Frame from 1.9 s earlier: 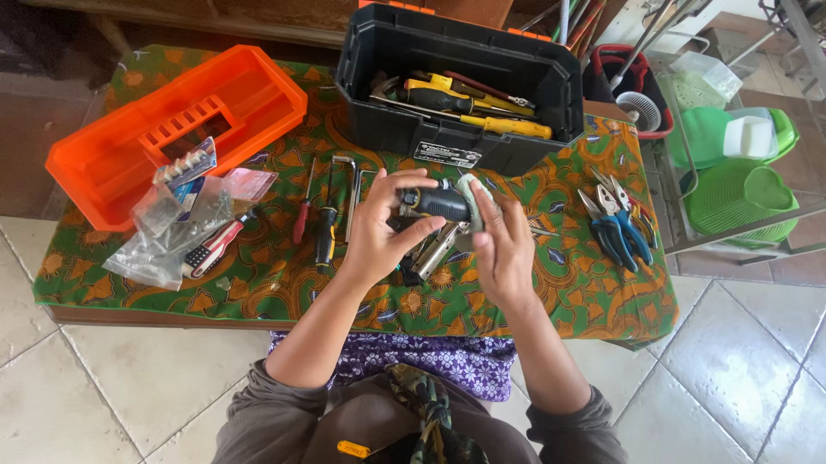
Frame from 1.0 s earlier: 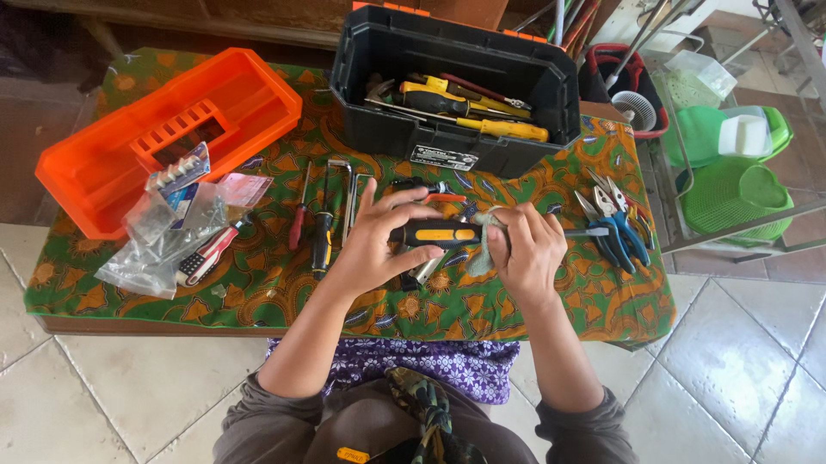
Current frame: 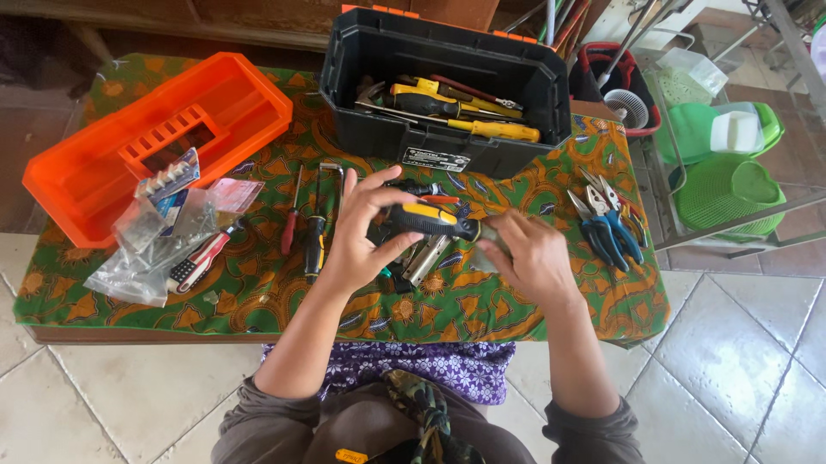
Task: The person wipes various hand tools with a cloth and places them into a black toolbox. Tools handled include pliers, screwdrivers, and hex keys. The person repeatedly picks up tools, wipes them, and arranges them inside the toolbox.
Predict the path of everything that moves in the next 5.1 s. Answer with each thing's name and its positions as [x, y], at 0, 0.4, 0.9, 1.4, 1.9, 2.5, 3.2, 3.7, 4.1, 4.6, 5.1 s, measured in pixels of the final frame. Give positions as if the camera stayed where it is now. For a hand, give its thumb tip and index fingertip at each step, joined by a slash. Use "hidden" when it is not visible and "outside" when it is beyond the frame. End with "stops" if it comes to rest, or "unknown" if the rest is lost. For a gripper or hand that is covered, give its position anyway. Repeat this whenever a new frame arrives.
large black and yellow screwdriver: [462, 228] [449, 214] [411, 200] [448, 223] [468, 241] [469, 213] [476, 202] [448, 188] [400, 146] [446, 110] [447, 79]
pale green cloth: [485, 251] [467, 254] [474, 265] [473, 198] [488, 193] [492, 201] [496, 217] [505, 222] [486, 219] stops
left hand: [421, 234]/[408, 203] [443, 223]/[436, 193] [400, 199]/[391, 161] [452, 231]/[437, 188] [468, 268]/[463, 214] [470, 234]/[461, 185] [471, 225]/[463, 178] [413, 182]/[405, 153] [361, 152]/[350, 126] [399, 112]/[392, 81] [412, 84]/[405, 58]
right hand: [480, 241]/[494, 228] [469, 236]/[483, 226] [473, 250]/[485, 240] [479, 225]/[479, 189] [493, 185]/[481, 175] [499, 206]/[505, 170] [491, 221]/[500, 194] [500, 220]/[504, 201] [507, 212]/[511, 185] [494, 131]/[497, 124] [505, 94]/[507, 87]

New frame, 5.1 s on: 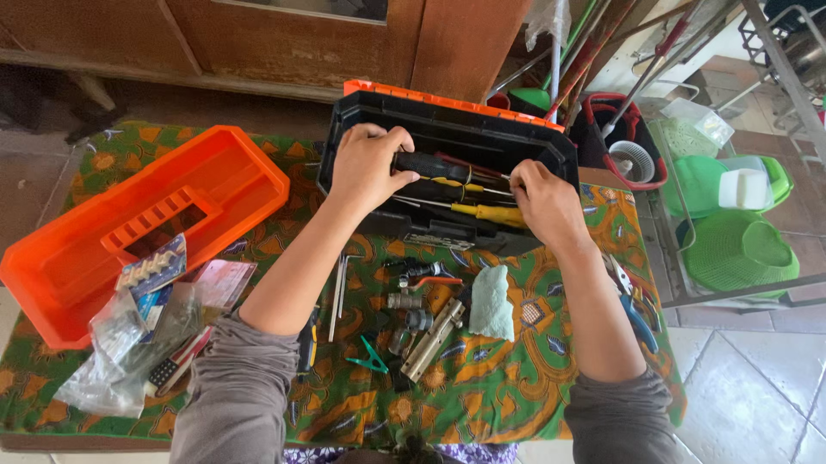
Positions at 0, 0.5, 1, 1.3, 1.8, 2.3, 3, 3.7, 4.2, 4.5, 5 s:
large black and yellow screwdriver: [454, 173] [458, 168] [460, 166] [470, 163] [513, 145] [531, 139] [499, 178] [488, 178] stops
blue-handled combination pliers: [632, 309] [632, 309] [632, 309] [632, 309] [632, 309] [632, 309] [632, 309] [632, 309] [632, 309] [632, 309] [613, 299]
left hand: [416, 176]/[409, 150] [415, 162]/[416, 144] [414, 166]/[414, 151] [439, 161]/[440, 142] [474, 167]/[476, 140] [464, 154]/[464, 151] [429, 162]/[444, 161] [435, 201]/[425, 181] [485, 291]/[482, 239] [520, 320]/[526, 275] [556, 336]/[559, 292]
right hand: [516, 189]/[519, 182] [514, 192]/[502, 183] [507, 198]/[500, 184] [496, 186]/[491, 154] [498, 158]/[522, 135] [550, 143]/[592, 116] [518, 195]/[524, 173] [516, 205]/[514, 189] [511, 288]/[519, 249] [565, 315]/[577, 285] [606, 313]/[638, 286]

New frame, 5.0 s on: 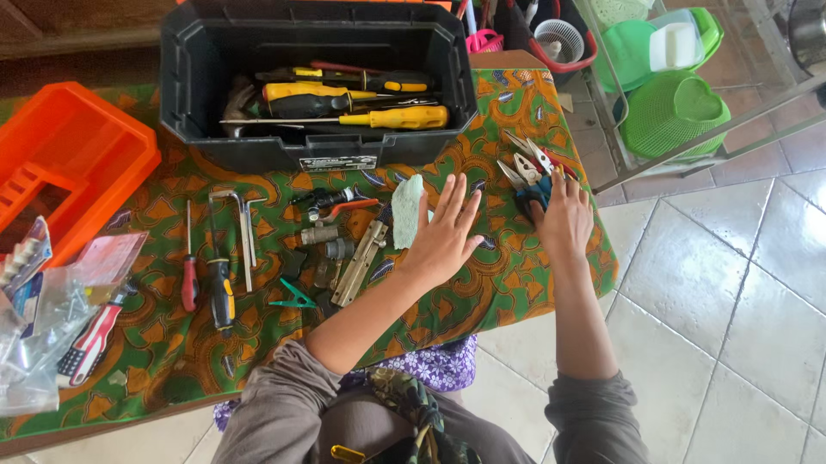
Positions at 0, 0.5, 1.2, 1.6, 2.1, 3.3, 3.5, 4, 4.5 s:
pale green cloth: [408, 211] [408, 211] [408, 211] [433, 205] [376, 219] [383, 240] [376, 239] [368, 268] [377, 277]
blue-handled combination pliers: [538, 188] [486, 205] [363, 239] [345, 258] [335, 277] [342, 250] [344, 262] [330, 256] [322, 256]
left hand: [482, 237]/[477, 192] [476, 233]/[469, 192] [363, 250]/[351, 214] [344, 267]/[334, 235] [350, 285]/[342, 252] [341, 275]/[327, 241] [356, 279]/[341, 250] [339, 260]/[329, 238] [326, 255]/[322, 228]
right hand: [534, 204]/[559, 169] [476, 217]/[500, 195] [420, 224]/[438, 196] [440, 208]/[444, 190] [380, 231]/[372, 211] [396, 239]/[378, 231] [382, 241]/[372, 227] [375, 273]/[377, 246] [368, 281]/[376, 256]

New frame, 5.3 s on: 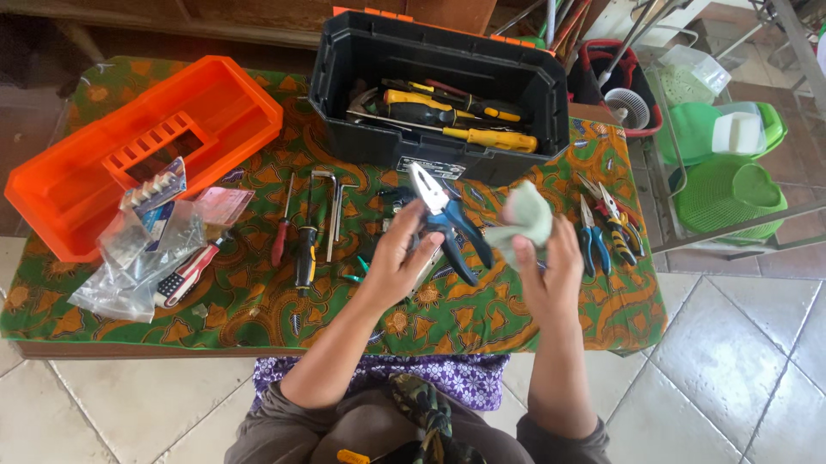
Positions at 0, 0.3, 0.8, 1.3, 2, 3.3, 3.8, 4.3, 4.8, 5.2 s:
pale green cloth: [523, 219] [474, 219] [468, 259] [464, 263] [501, 219] [476, 208] [479, 195] [468, 215] [466, 233] [475, 254]
left hand: [442, 237]/[441, 203] [449, 241]/[444, 204] [440, 233]/[437, 203] [433, 218]/[426, 185] [445, 250]/[441, 204] [438, 250]/[440, 213] [446, 241]/[449, 205] [430, 222]/[437, 188] [433, 222]/[433, 205] [432, 225]/[432, 212]
right hand: [513, 236]/[518, 219] [466, 235]/[472, 212] [462, 248]/[460, 233] [453, 255]/[471, 242] [505, 224]/[510, 199] [476, 192]/[493, 206] [477, 217]/[496, 177] [462, 234]/[475, 197] [461, 241]/[459, 228] [470, 239]/[467, 219]

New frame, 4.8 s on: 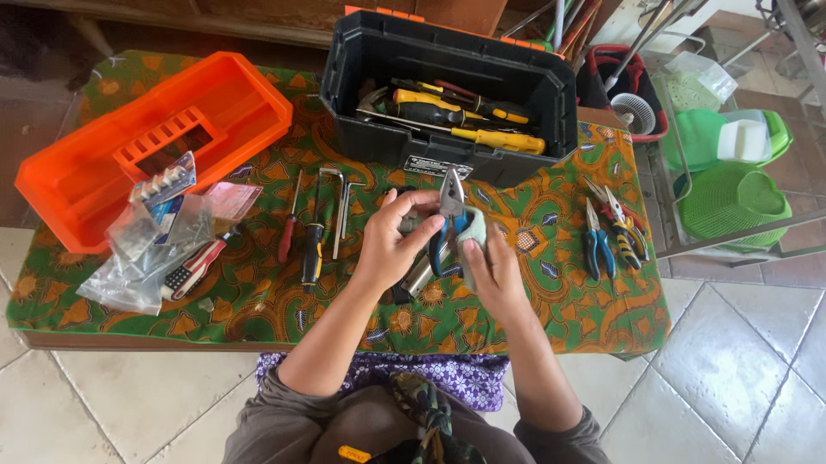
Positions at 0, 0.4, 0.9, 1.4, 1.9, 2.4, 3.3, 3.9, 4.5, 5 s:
pale green cloth: [472, 233] [482, 253] [476, 239] [484, 221] [482, 221] [481, 222] [468, 240] [466, 241] [507, 225] [536, 244]
blue-handled combination pliers: [450, 219] [454, 223] [450, 209] [448, 222] [453, 221] [446, 207] [447, 209] [459, 214] [461, 238] [477, 240]
left hand: [440, 221]/[441, 205] [439, 224]/[439, 211] [462, 238]/[439, 186] [449, 252]/[444, 205] [448, 244]/[450, 202] [452, 234]/[442, 198] [445, 233]/[440, 201] [447, 230]/[433, 207] [460, 247]/[456, 226] [460, 245]/[460, 218]
right hand: [468, 241]/[465, 228] [477, 239]/[474, 219] [463, 246]/[484, 227] [494, 230]/[487, 211] [477, 232]/[484, 209] [475, 233]/[489, 208] [474, 227]/[474, 219] [483, 220]/[489, 215] [536, 206]/[521, 203] [561, 225]/[556, 222]

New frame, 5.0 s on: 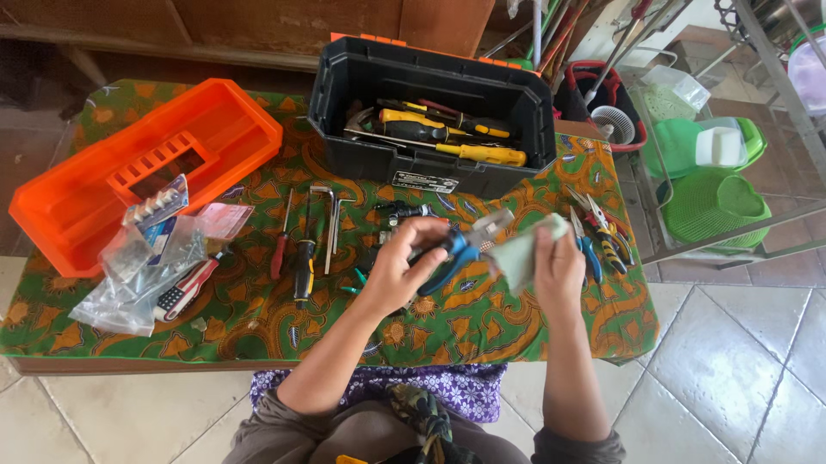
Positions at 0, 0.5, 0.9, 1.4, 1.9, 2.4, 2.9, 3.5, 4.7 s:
pale green cloth: [523, 251] [498, 282] stops
blue-handled combination pliers: [462, 249] [473, 218] [482, 216] [427, 201] [415, 192] [419, 128] [408, 105] [408, 102] [419, 95]
left hand: [445, 253]/[444, 228] [464, 239]/[453, 203] [473, 252]/[467, 213] [429, 241]/[425, 201] [408, 218]/[408, 174] [410, 155]/[420, 110] [389, 126]/[385, 85] [380, 117]/[385, 87] [441, 220]/[427, 167]
right hand: [543, 232]/[538, 229] [447, 275]/[495, 222] [454, 266]/[484, 218] [421, 264]/[440, 209] [441, 208]/[440, 169] [443, 148]/[444, 123] [432, 121]/[433, 103] [436, 120]/[431, 99] [465, 219]/[466, 178]

